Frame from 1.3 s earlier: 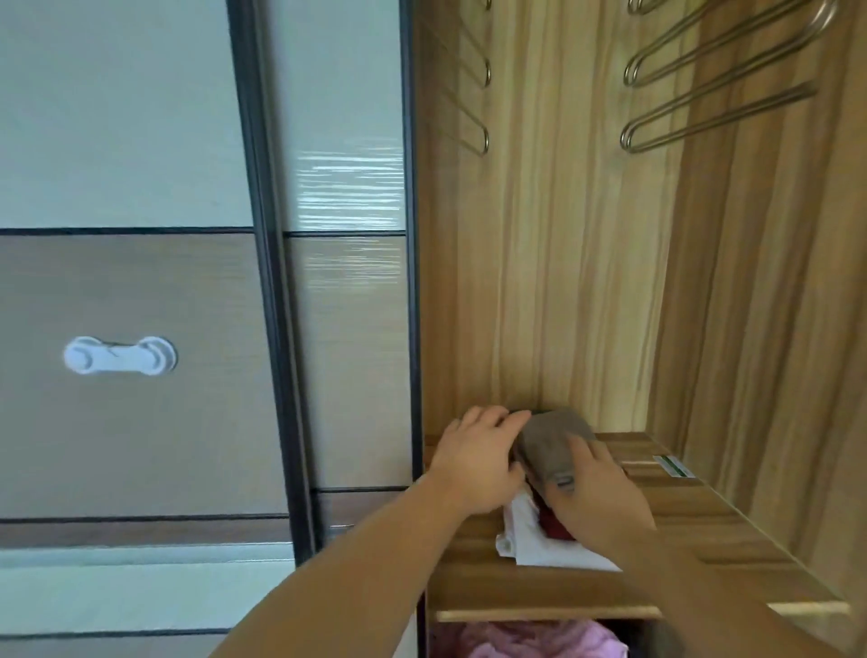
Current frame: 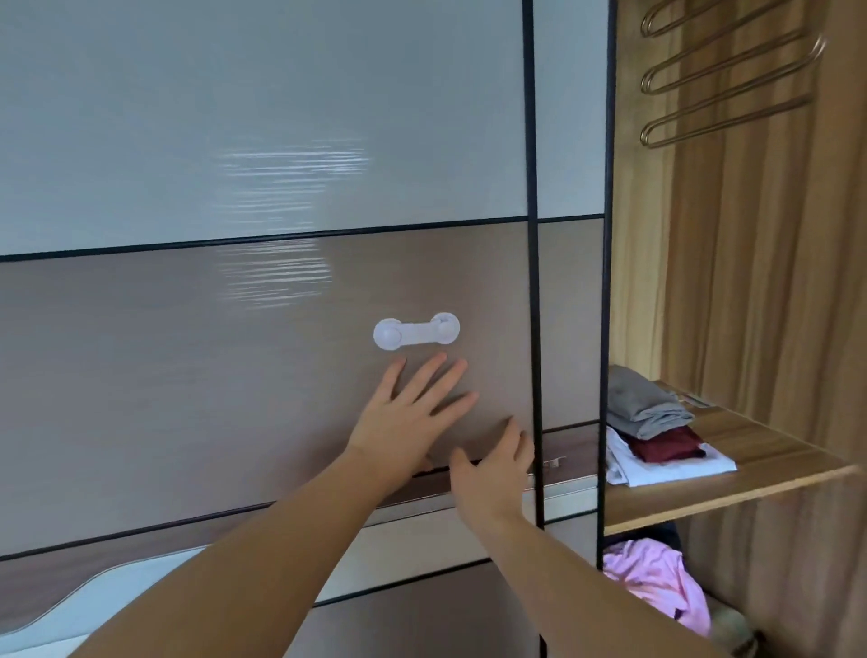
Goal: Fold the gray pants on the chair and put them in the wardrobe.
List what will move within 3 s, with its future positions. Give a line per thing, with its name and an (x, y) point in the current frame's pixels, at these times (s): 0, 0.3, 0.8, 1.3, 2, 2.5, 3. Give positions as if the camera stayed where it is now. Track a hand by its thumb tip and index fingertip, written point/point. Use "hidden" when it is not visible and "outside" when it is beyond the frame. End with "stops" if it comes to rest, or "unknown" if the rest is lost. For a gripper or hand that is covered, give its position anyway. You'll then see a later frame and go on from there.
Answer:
sliding wardrobe door with white latch: (271, 332) (310, 325) (441, 300) (562, 286) (712, 270) (774, 266) (784, 266)
left hand: (414, 479)/(456, 397) (443, 459)/(481, 402) (574, 420)/(606, 369) (662, 395)/(703, 362) (817, 361)/(839, 339) outside outside
right hand: (456, 448)/(510, 415) (493, 416)/(545, 401) (582, 422)/(639, 389) (669, 402)/(725, 383) (807, 377)/(839, 379) (864, 365)/outside outside

